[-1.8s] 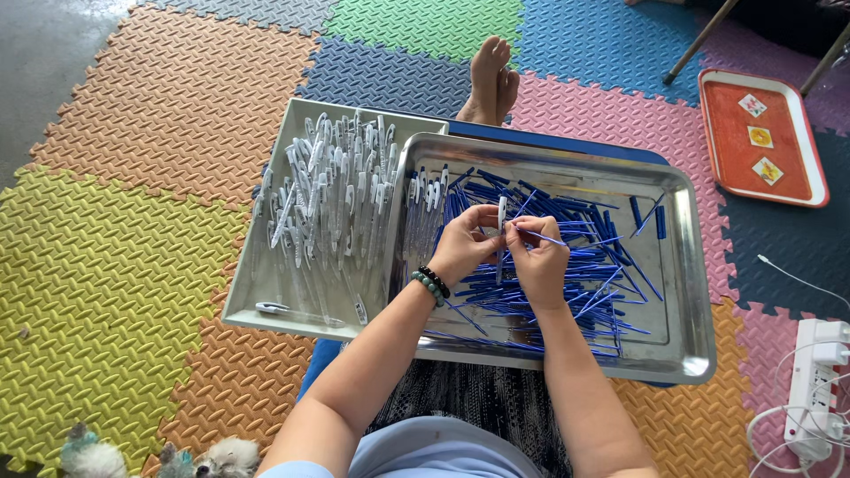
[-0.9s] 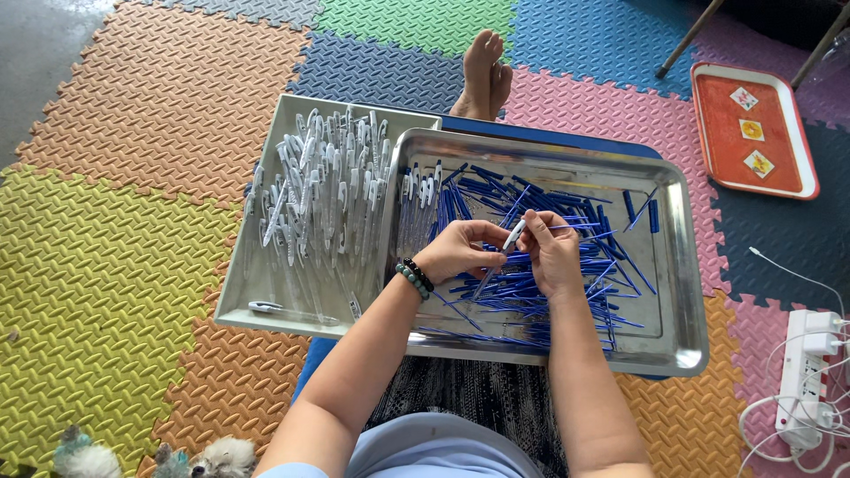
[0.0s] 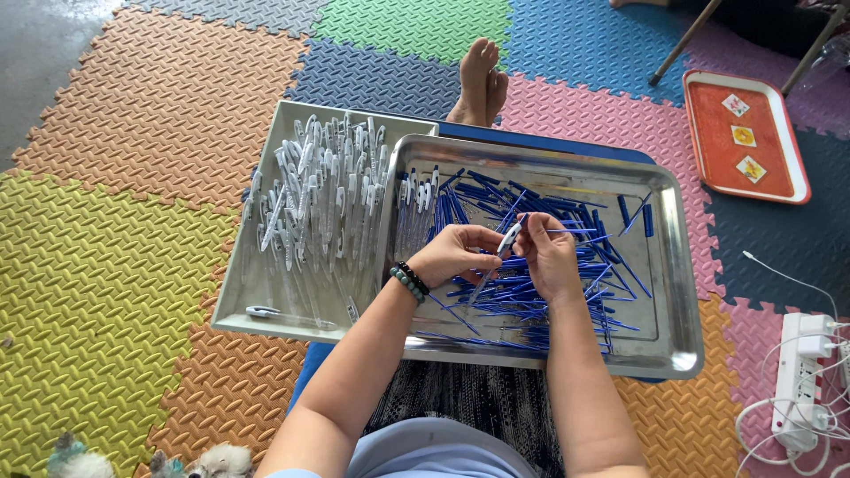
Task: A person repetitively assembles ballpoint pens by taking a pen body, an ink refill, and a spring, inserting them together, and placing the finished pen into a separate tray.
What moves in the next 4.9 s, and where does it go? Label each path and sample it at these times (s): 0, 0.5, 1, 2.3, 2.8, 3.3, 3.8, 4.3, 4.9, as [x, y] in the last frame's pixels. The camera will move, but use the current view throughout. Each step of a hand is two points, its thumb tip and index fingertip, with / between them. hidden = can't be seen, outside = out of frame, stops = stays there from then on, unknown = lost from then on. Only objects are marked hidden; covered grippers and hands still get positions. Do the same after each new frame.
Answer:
clear pen barrel with white clip: [494, 262] [496, 267] [496, 265] [477, 261] [471, 245] [462, 237] [478, 249] [476, 241] hidden
thin blue rod: [563, 231] [561, 231] [564, 235] [550, 238] [544, 238] [577, 239] [589, 241] [607, 246] [585, 234]
blue pen refill: [497, 258] [498, 262] [500, 259] [487, 247] [490, 241] [535, 223] [538, 225] [548, 222] hidden
left hand: [502, 267]/[507, 242] [502, 271]/[509, 247] [501, 272]/[508, 248] [487, 248]/[499, 218] [479, 235]/[497, 230] [470, 226]/[484, 225] [497, 237]/[500, 241] [497, 249]/[500, 229] [367, 183]/[365, 175]
right hand: [533, 216]/[519, 219] [533, 215]/[522, 217] [527, 218]/[517, 225] [521, 215]/[507, 221] [508, 223]/[497, 236] [579, 209]/[559, 219] [574, 208]/[560, 222] [597, 209]/[578, 217] [554, 211]/[586, 202]

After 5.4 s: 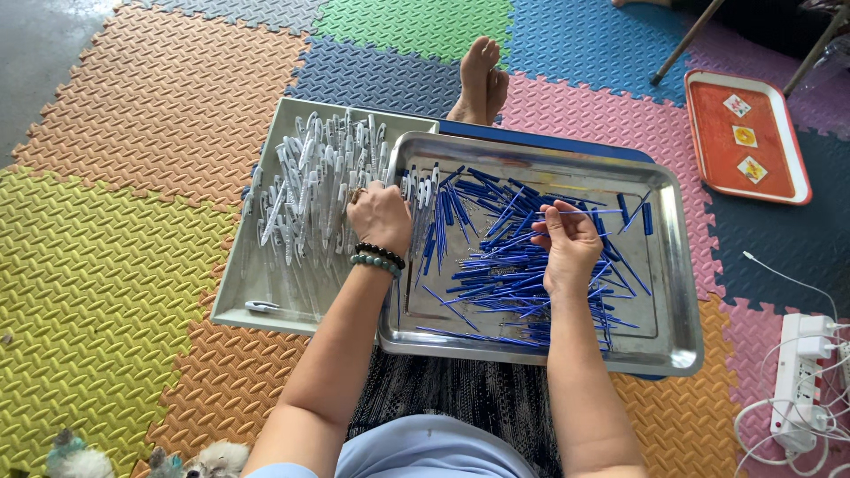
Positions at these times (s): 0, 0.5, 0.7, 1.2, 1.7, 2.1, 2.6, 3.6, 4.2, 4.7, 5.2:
clear pen barrel with white clip: hidden hidden [485, 222] [488, 235] [492, 238] [491, 240] [491, 240] [491, 242] [499, 264] stops
thin blue rod: [580, 212] [574, 224] [560, 222] [548, 228] [542, 238] [536, 241] [535, 241] [538, 240] [563, 237] stops
blue pen refill: hidden hidden [483, 234] [486, 248] [489, 251] [489, 254] [490, 253] [489, 254] [500, 262] [501, 260] [519, 241]
left hand: [405, 205]/[395, 203] [424, 201]/[417, 202] [488, 217]/[486, 213] [489, 227]/[496, 213] [492, 232]/[499, 216] [492, 233]/[499, 218] [494, 232]/[500, 217] [493, 234]/[499, 220] [506, 269]/[515, 249] [505, 267]/[515, 249] [505, 274]/[515, 256]
right hand: [550, 208]/[557, 206] [541, 210]/[546, 209] [530, 214]/[537, 211] [510, 221]/[521, 221] [505, 225]/[517, 227] [502, 226]/[514, 229] [501, 226]/[512, 229] [499, 226]/[511, 231] [528, 215]/[522, 224] [531, 214]/[518, 217] [548, 209]/[531, 205]

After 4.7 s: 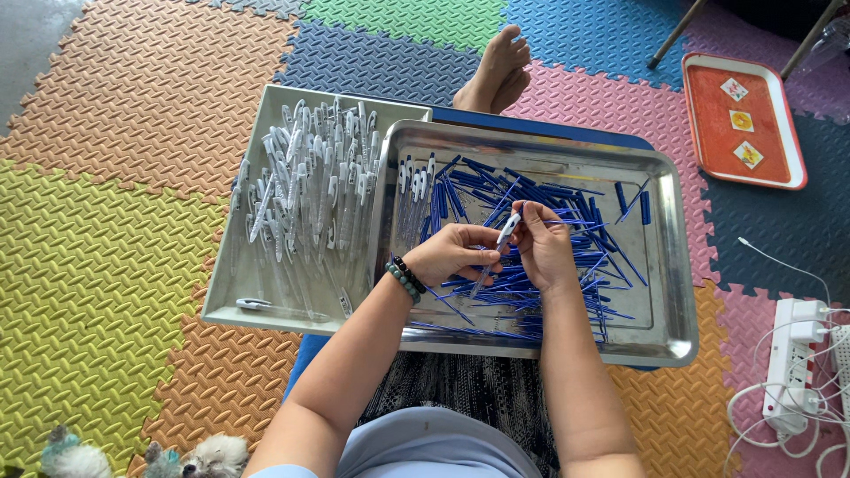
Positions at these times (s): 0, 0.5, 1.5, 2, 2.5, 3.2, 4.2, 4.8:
clear pen barrel with white clip: [494, 255] [494, 259] [469, 227] [468, 197] [464, 191] [451, 189] hidden hidden
thin blue rod: [562, 223] [563, 224] [534, 226] [528, 230] [525, 232] [562, 230] [571, 225] [559, 223]
blue pen refill: [497, 251] [514, 231] [492, 224] [484, 216] [477, 216] [513, 208] hidden hidden
left hand: [500, 257]/[510, 239] [501, 264]/[510, 246] [473, 217]/[487, 214] [461, 206]/[485, 199] [475, 206]/[478, 193] [476, 208]/[474, 202] [364, 184]/[352, 151] [419, 199]/[411, 193]
right hand: [527, 204]/[514, 206] [543, 198]/[527, 194] [518, 206]/[503, 204] [503, 216]/[488, 220] [487, 230]/[480, 229] [533, 204]/[525, 209] [540, 199]/[543, 192] [530, 207]/[540, 190]

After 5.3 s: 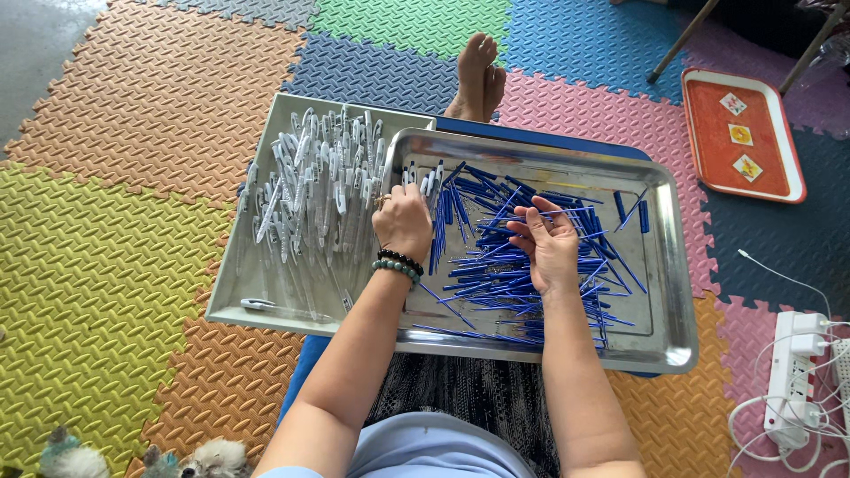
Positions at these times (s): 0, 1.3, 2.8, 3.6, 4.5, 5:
thin blue rod: [554, 212] [526, 218] [518, 200] stops
left hand: [423, 198]/[416, 200] [427, 200]/[420, 201] [482, 228]/[483, 213] [487, 234]/[488, 214] stops
right hand: [533, 210]/[535, 202] [502, 220]/[505, 217] [502, 217]/[502, 218] stops

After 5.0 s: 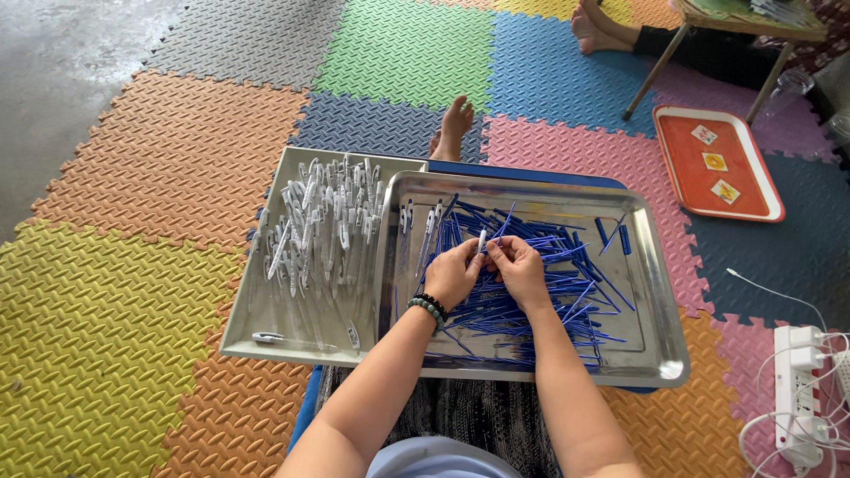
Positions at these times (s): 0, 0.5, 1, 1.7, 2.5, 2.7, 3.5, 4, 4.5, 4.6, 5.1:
thin blue rod: [505, 224] [502, 224] [502, 224] [503, 224] [532, 247] [523, 253] [520, 261] [519, 261] [530, 257] [535, 256] [545, 259]
left hand: [481, 257]/[481, 242] [482, 257]/[481, 241] [483, 257]/[481, 240] [482, 258]/[481, 240] [483, 255]/[480, 231] [484, 259]/[482, 234] [487, 263]/[486, 235] [486, 265]/[485, 240] [485, 259]/[483, 235] [484, 259]/[482, 236] [487, 271]/[498, 249]
right hand: [488, 242]/[490, 245] [486, 243]/[488, 246] [486, 242]/[487, 245] [487, 242]/[489, 245] [499, 242]/[502, 238] [490, 247]/[496, 245] [484, 253]/[493, 251] [483, 255]/[491, 254] [495, 247]/[504, 249] [502, 243]/[511, 245] [511, 238]/[506, 241]

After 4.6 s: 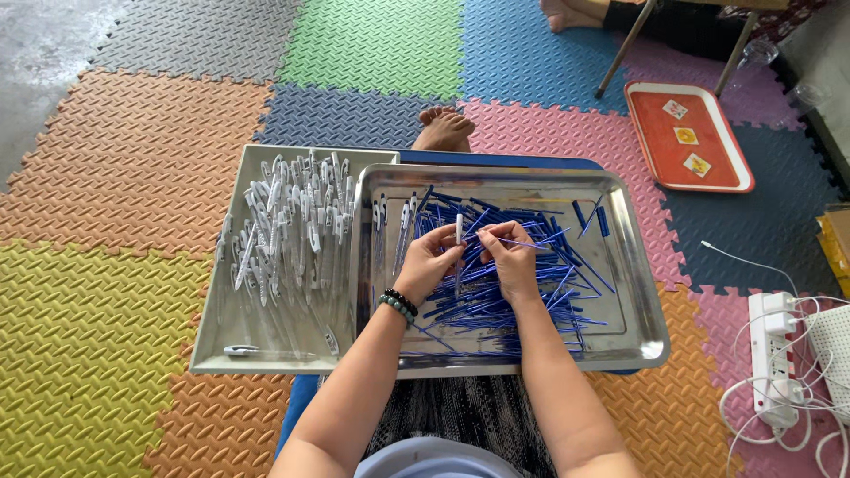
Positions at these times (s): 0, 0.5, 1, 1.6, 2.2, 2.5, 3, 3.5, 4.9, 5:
thin blue rod: [513, 242] [523, 244] [531, 245] [526, 242] [524, 242] [527, 243] [528, 244] [527, 243] [536, 240] [533, 239]
blue pen refill: [458, 264] hidden hidden [470, 257] [467, 259] [475, 246] [468, 253] [469, 255] [484, 237] [482, 238]
left hand: [462, 248]/[459, 225] [466, 261]/[475, 237] [465, 260]/[472, 243] stops
right hand: [479, 231]/[488, 232] [488, 225]/[483, 228] [498, 221]/[494, 227] [498, 223]/[490, 229] [495, 223]/[490, 230] [504, 218]/[487, 219] [496, 224]/[485, 224] [498, 222]/[489, 225] [515, 214]/[497, 214] [506, 218]/[497, 220]

